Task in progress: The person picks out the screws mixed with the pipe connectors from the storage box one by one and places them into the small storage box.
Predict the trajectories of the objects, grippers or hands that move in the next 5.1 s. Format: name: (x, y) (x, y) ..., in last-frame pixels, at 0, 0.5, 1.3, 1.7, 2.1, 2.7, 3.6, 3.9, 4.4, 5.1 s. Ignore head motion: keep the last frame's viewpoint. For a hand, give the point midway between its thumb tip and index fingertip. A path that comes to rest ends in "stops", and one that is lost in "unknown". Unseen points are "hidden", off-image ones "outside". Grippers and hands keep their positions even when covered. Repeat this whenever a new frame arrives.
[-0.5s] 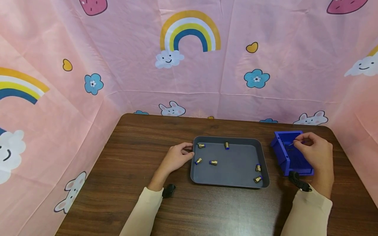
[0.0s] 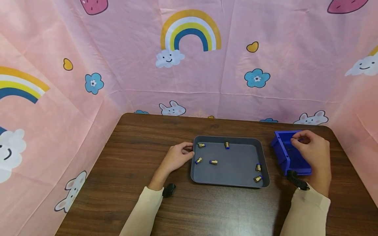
right hand: (288, 138) (270, 133) (233, 136) (219, 139) (206, 142) (200, 145) (196, 149) (195, 148) (196, 148) (203, 152)

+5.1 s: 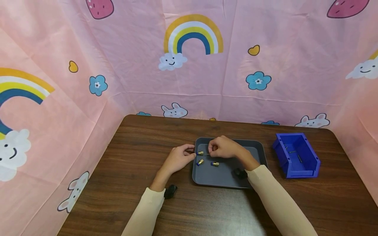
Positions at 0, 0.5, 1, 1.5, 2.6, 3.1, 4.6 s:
small silver screw: (209, 154) (211, 154) (216, 152) (225, 151) (259, 140) (272, 138) (295, 144)
right hand: (205, 154) (208, 153) (213, 152) (221, 151) (255, 140) (268, 139) (293, 141)

